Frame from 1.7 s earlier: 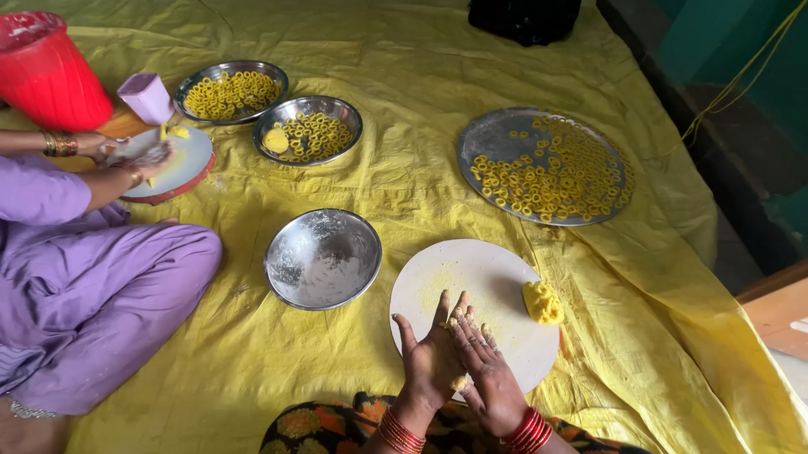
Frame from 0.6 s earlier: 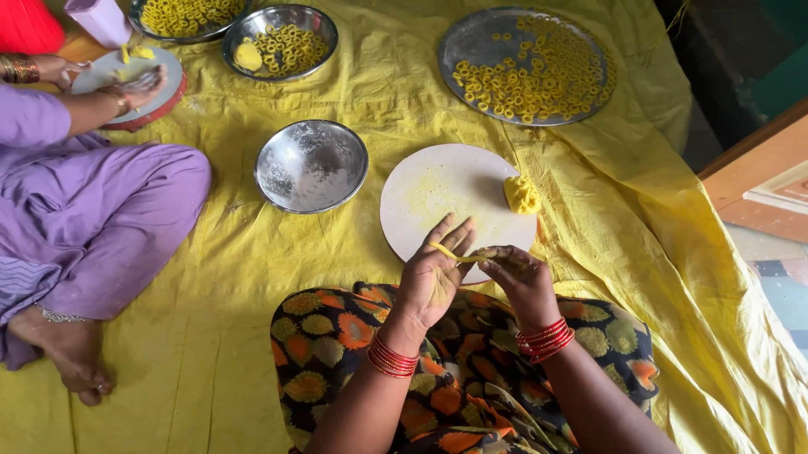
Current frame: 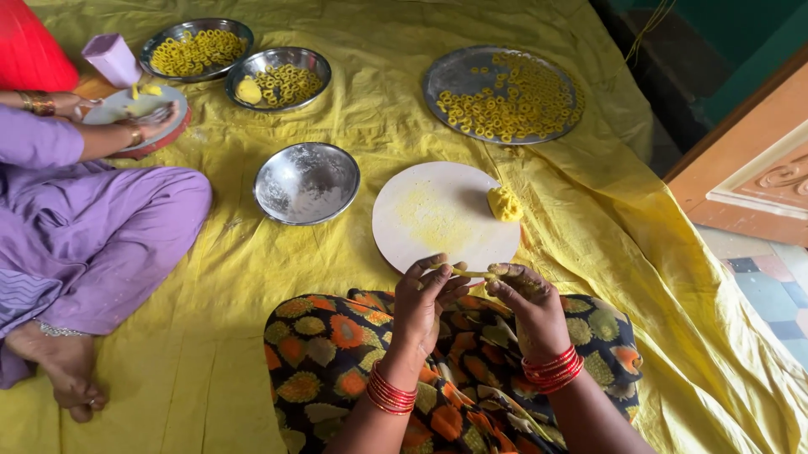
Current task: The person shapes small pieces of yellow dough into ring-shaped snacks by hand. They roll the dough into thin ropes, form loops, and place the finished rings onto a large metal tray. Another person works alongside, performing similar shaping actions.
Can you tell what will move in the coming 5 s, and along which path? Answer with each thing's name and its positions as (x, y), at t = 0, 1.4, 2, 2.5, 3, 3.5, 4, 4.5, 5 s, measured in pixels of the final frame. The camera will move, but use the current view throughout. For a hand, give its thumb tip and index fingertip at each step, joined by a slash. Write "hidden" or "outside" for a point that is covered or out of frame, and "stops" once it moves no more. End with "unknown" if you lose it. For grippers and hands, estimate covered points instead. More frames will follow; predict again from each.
thin yellow dough rope: (471, 274) (481, 287) (481, 297) (485, 297) (476, 292) (467, 289) (465, 288) (456, 276) (477, 258)
left hand: (447, 265)/(447, 255) (472, 298)/(475, 297) (472, 296)/(475, 297) (475, 300)/(480, 299) (463, 283)/(467, 293) (458, 283)/(459, 285) (450, 280)/(454, 284) (440, 262)/(450, 265) (432, 254)/(436, 253)
right hand: (498, 288)/(496, 274) (485, 296)/(483, 279) (484, 304)/(484, 288) (484, 310)/(482, 286) (487, 300)/(486, 279) (479, 297)/(477, 279) (477, 290)/(474, 273) (471, 270)/(466, 260) (476, 264)/(475, 256)

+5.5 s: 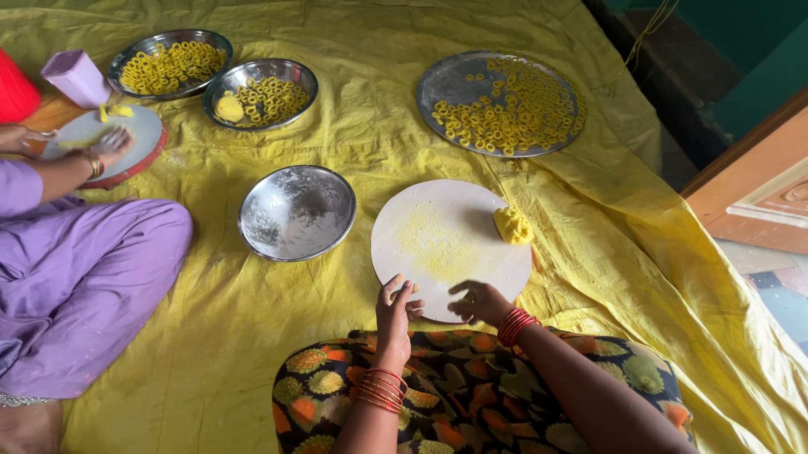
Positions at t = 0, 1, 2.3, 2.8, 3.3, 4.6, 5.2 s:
large yellow dough lump: (513, 224) (513, 224) (507, 228) (506, 256) (505, 257) (507, 252) (508, 258)
right hand: (453, 308)/(453, 296) (505, 211)/(504, 197) (501, 244)/(520, 219) (497, 276)/(523, 249) (508, 274)/(515, 258) (518, 258)/(520, 251) (516, 257)/(523, 250)

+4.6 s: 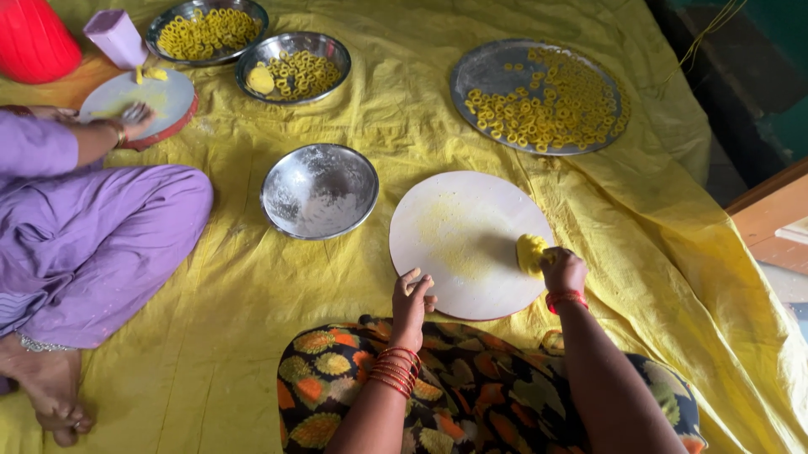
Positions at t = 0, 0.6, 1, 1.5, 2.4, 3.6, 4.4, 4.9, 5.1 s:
yellow dough piece: hidden hidden hidden (539, 261) (496, 278) hidden (432, 302) (473, 281) (476, 281)
left hand: (427, 277)/(419, 271) (427, 279)/(419, 272) (428, 279)/(421, 273) (431, 279)/(424, 273) (434, 274)/(440, 270) (455, 286)/(485, 265) (393, 271)/(415, 247) (440, 267)/(460, 266) (469, 285)/(473, 282)
right hand: (541, 261)/(545, 254) (540, 260)/(547, 253) (557, 238)/(559, 235) (558, 252)/(549, 239) (504, 285)/(505, 278) (502, 273)/(513, 242) (446, 341)/(446, 291) (470, 297)/(473, 276) (475, 298)/(478, 276)

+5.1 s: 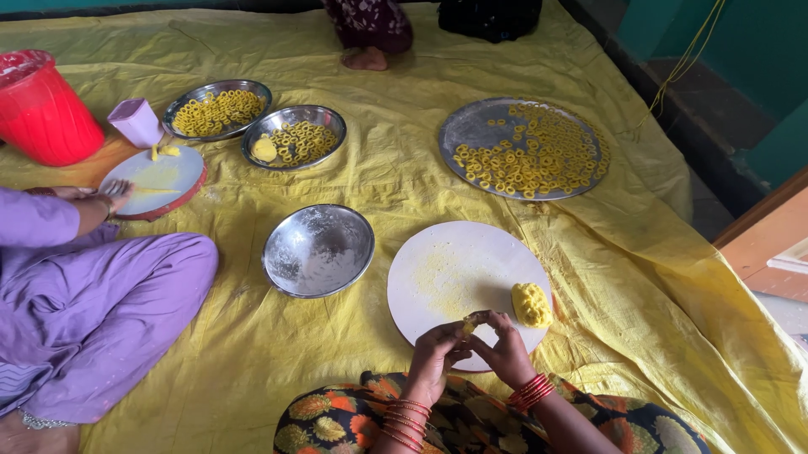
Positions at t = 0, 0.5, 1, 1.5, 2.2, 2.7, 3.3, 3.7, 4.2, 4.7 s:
yellow dough piece: (468, 325) (471, 338) (432, 330) (429, 329) (452, 333) (453, 335) (440, 332) (431, 330) (434, 331) (451, 329)
left hand: (461, 331)/(465, 327) (461, 334)/(463, 332) (423, 321)/(434, 318) (412, 320)/(435, 315) (445, 331)/(442, 316) (445, 331)/(444, 321) (443, 331)/(445, 325) (426, 320)/(439, 323) (429, 323)/(440, 325) (444, 322)/(455, 318)
right hand: (468, 342)/(470, 320) (469, 345)/(470, 330) (502, 318)/(499, 306) (509, 305)/(504, 290) (459, 334)/(457, 322) (456, 341)/(453, 324) (468, 329)/(465, 320) (541, 289)/(545, 287) (539, 323)/(537, 294) (526, 296)/(548, 297)

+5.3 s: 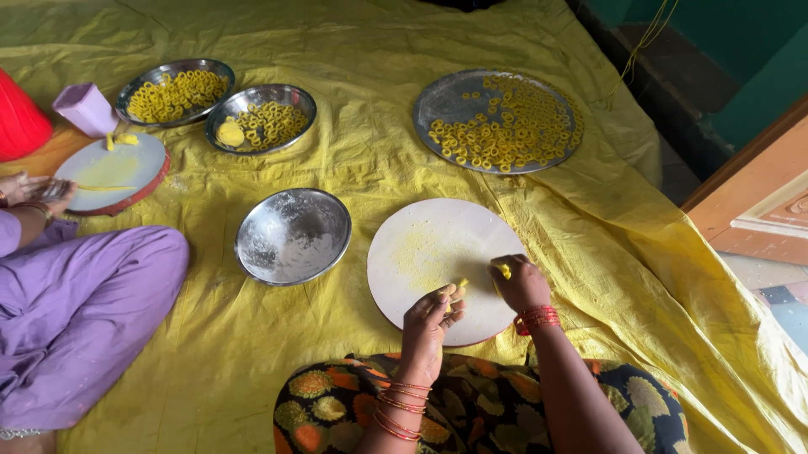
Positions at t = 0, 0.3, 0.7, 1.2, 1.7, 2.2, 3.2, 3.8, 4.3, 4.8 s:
yellow dough piece: (451, 296) (436, 290) (443, 301) (422, 300) hidden hidden (396, 318) (403, 316) stops
left hand: (442, 296)/(452, 286) (431, 288)/(442, 267) (437, 295)/(454, 284) (389, 281)/(406, 262) (380, 290)/(413, 268) (393, 299)/(422, 273) (347, 299)/(373, 265) (353, 296)/(391, 265) (359, 296)/(398, 271) (361, 302)/(402, 277)
right hand: (490, 268)/(495, 264) (469, 295)/(466, 277) (445, 315)/(452, 276) (438, 339)/(434, 301) (433, 350)/(428, 294) (442, 319)/(447, 279) (409, 364)/(411, 299) (404, 355)/(412, 296) (410, 357)/(412, 303) (406, 361)/(411, 296)

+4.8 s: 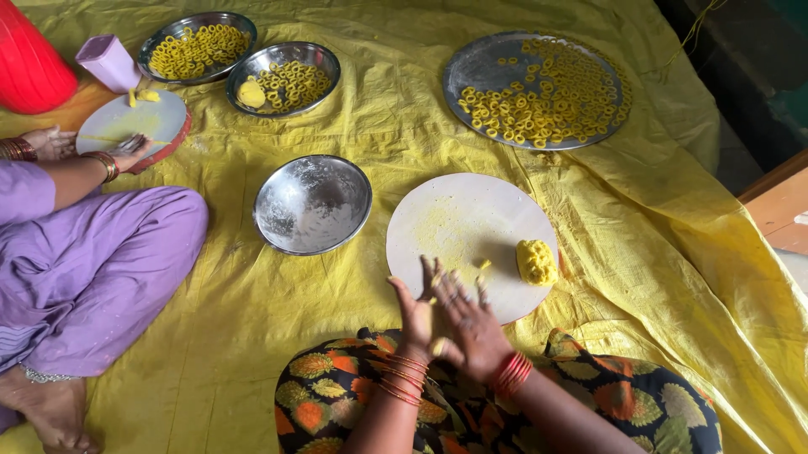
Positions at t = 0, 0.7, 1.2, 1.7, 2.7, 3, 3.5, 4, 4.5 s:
yellow dough piece: (432, 301) (417, 309) (416, 307) (415, 305) (430, 309) (417, 313) (416, 307) (418, 302) hidden
left hand: (385, 282)/(429, 258) (363, 276)/(403, 241) (382, 280)/(429, 255) (364, 281)/(408, 243) (370, 273)/(419, 237) (351, 278)/(400, 235) (355, 274)/(399, 236) (357, 276)/(403, 237) (378, 282)/(429, 247)
right hand: (431, 347)/(438, 279) (433, 379)/(424, 313) (435, 352)/(432, 290) (443, 372)/(437, 306) (461, 336)/(455, 278) (448, 384)/(430, 315) (437, 377)/(422, 314) (434, 375)/(424, 306) (438, 367)/(432, 297)

